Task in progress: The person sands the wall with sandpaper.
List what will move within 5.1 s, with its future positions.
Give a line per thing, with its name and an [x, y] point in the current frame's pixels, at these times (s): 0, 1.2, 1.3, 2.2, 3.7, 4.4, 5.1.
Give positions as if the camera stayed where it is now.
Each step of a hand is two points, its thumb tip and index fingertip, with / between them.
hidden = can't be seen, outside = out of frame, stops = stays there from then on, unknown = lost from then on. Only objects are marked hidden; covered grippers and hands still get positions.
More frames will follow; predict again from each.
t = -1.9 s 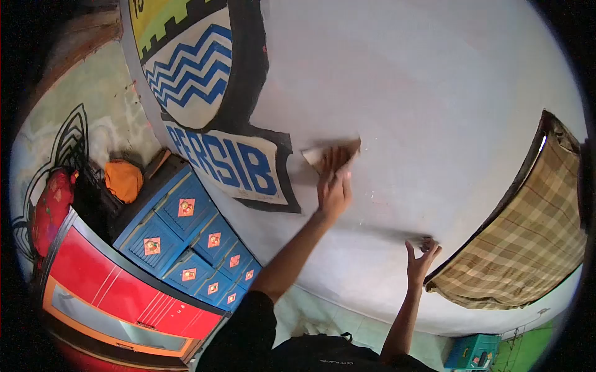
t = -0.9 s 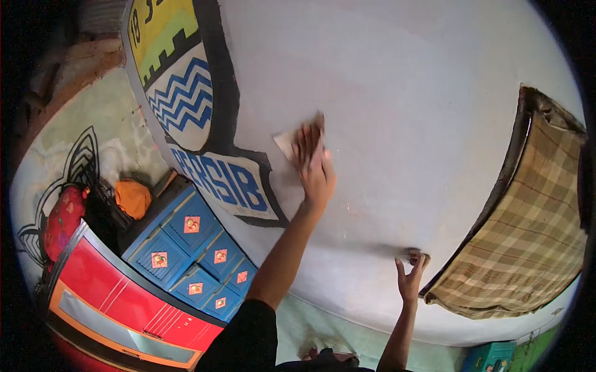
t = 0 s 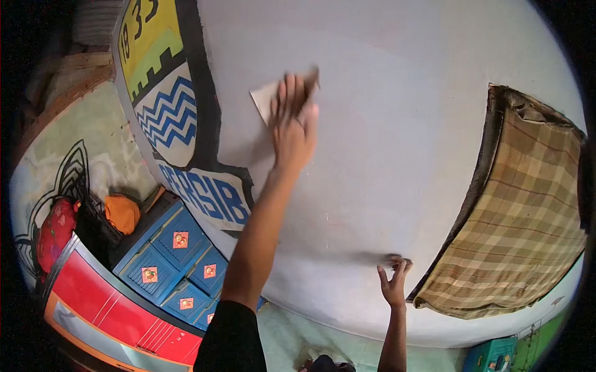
folded sheet of sandpaper: [284, 97] [338, 114] [343, 134] [351, 136] [322, 152] [304, 181] [269, 129]
left hand: [317, 109]/[303, 83] [367, 118]/[364, 89] [366, 139]/[364, 113] [379, 139]/[372, 110] [347, 163]/[340, 138] [323, 196]/[322, 176] [288, 137]/[284, 111]
right hand: [380, 266]/[393, 258] [401, 265]/[404, 264] [401, 266]/[404, 264] [408, 273]/[415, 267] [392, 272]/[396, 267] [373, 267]/[377, 261] [367, 269]/[385, 255]

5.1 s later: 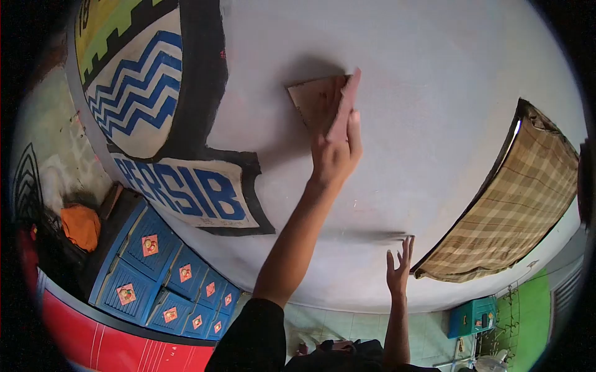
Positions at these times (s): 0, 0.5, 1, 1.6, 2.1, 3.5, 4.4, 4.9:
folded sheet of sandpaper: [326, 102] [326, 87] [327, 114] [315, 165] [298, 157] [314, 239] [370, 223] [398, 230]
left hand: [353, 114]/[355, 83] [352, 96]/[352, 65] [346, 128]/[344, 97] [329, 179]/[323, 163] [311, 176]/[305, 159] [328, 244]/[327, 230] [388, 236]/[385, 220] [411, 243]/[413, 228]
right hand: [391, 251]/[407, 235] [388, 251]/[410, 234] [388, 251]/[410, 235] [391, 251]/[411, 234] [389, 251]/[410, 235] [393, 253]/[412, 237] [431, 248]/[432, 244] [431, 246]/[433, 241]

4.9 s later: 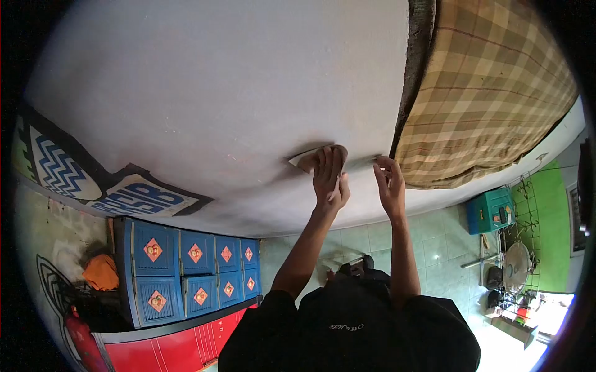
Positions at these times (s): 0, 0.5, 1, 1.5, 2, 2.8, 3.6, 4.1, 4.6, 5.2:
folded sheet of sandpaper: [318, 160] [337, 164] [341, 157] [360, 146] [340, 140] [319, 151] [308, 83] [305, 68] [310, 73] [302, 63]
left hand: [343, 171]/[339, 150] [360, 174]/[352, 155] [365, 169]/[358, 145] [378, 165]/[376, 140] [363, 162]/[360, 137] [342, 160]/[336, 135] [352, 98]/[347, 57] [352, 76]/[346, 29] [355, 81]/[337, 44] [358, 80]/[337, 43]
right hand: [377, 166]/[379, 158] [373, 167]/[377, 158] [380, 166]/[378, 159] [388, 168]/[385, 162] [386, 168]/[384, 164] [376, 175]/[372, 170] [377, 173]/[373, 168] [382, 178]/[377, 171] stops

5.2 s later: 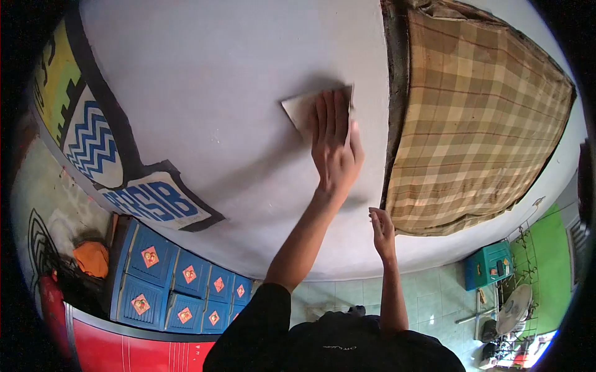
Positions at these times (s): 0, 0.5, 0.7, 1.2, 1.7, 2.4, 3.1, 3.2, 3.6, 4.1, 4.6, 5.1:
folded sheet of sandpaper: [319, 110] [300, 94] [306, 94] [299, 41] [313, 33] outside [343, 57] [339, 45] [350, 56] [260, 58] [236, 164] [200, 167]
left hand: [353, 123]/[342, 99] [339, 105]/[327, 74] [344, 97]/[326, 71] [344, 41]/[326, 15] [347, 40]/[342, 9] [320, 2]/outside [333, 71]/[366, 53] [325, 63]/[368, 50] [335, 73]/[382, 71] [275, 59]/[277, 29] [264, 161]/[248, 146] [219, 167]/[204, 156]
right hand: [374, 213]/[371, 208] [371, 211]/[368, 206] [363, 209]/[359, 204] [354, 206]/[354, 202] [352, 206]/[352, 203] [355, 207]/[354, 204] [353, 208]/[354, 203] [353, 209]/[354, 204] [353, 213]/[355, 205] [355, 217]/[355, 210] [333, 221]/[332, 217] [322, 223]/[321, 220]

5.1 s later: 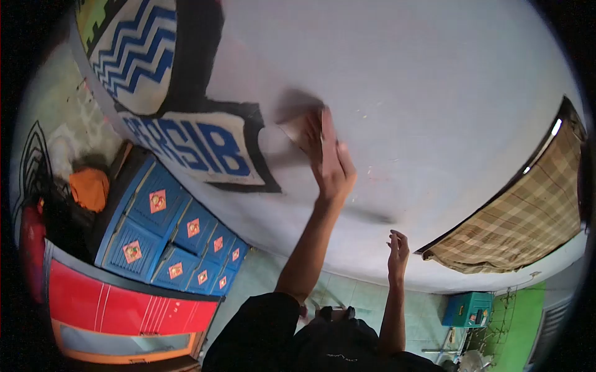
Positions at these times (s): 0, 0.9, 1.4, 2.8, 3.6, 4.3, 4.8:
folded sheet of sandpaper: [310, 133] [293, 188] [325, 207] [342, 214] [342, 187] [359, 226] [370, 214]
left hand: [339, 144]/[321, 122] [314, 198]/[303, 185] [342, 212]/[333, 198] [358, 222]/[356, 206] [363, 199]/[356, 181] [372, 233]/[372, 220] [382, 228]/[379, 210]
right hand: [395, 234]/[392, 230] [377, 229]/[378, 223] [395, 231]/[406, 224] [395, 233]/[433, 222] [398, 233]/[433, 221] unknown

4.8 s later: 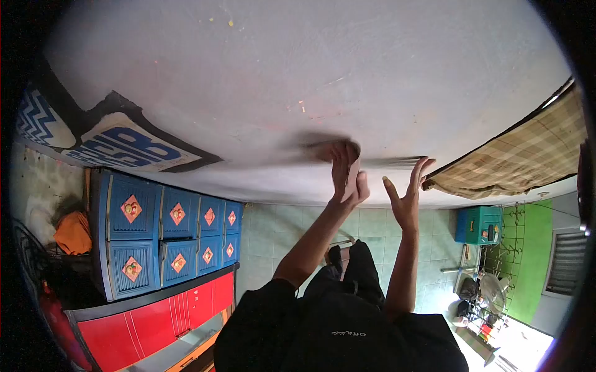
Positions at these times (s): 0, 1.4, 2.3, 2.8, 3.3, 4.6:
folded sheet of sandpaper: [339, 156] [330, 140] [285, 165] [326, 173] [309, 177] [257, 167]
left hand: [360, 172]/[351, 149] [354, 158]/[349, 136] [303, 157]/[283, 153] [309, 161]/[316, 151] [306, 164]/[306, 154] [246, 162]/[253, 155]

